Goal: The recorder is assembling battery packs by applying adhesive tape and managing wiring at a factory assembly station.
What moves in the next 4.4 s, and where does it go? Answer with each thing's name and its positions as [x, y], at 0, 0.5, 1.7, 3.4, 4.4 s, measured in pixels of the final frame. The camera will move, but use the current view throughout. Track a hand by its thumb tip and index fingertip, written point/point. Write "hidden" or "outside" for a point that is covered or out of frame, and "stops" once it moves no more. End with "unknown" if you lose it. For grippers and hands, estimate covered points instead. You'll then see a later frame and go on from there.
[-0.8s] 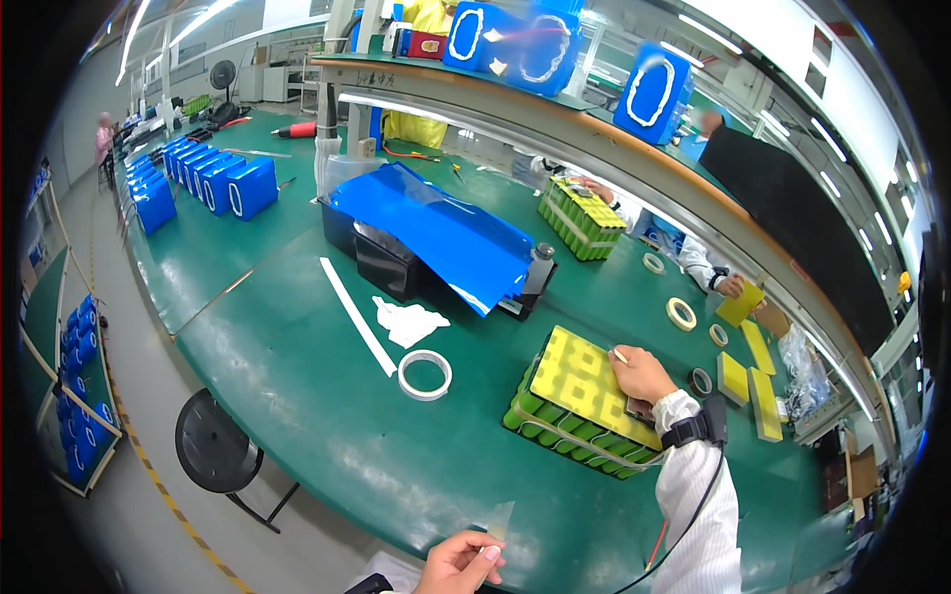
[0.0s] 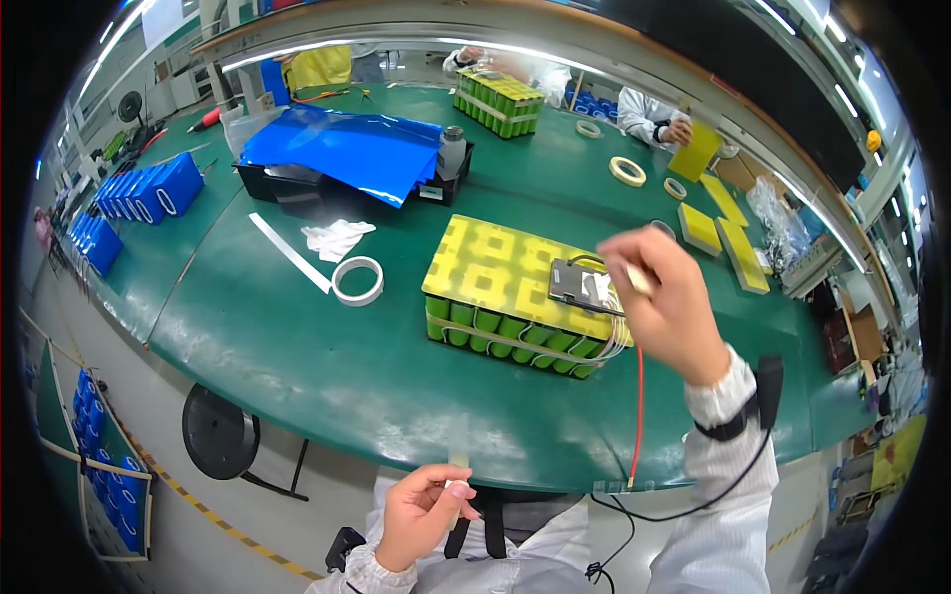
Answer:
clear tape roll: [455, 495] [523, 448] [483, 546] [485, 530] [483, 529]
small cutter with beige handle: [639, 279] [634, 478] [512, 502] [501, 518] [507, 518]
left hand: [461, 487]/[466, 472] [536, 478]/[542, 464] [490, 549]/[490, 527] [489, 527]/[479, 527] [489, 530]/[479, 531]
right hand: [621, 271]/[614, 256] [597, 474]/[605, 440] [490, 492]/[490, 478] [509, 527]/[508, 512] [512, 527]/[507, 510]

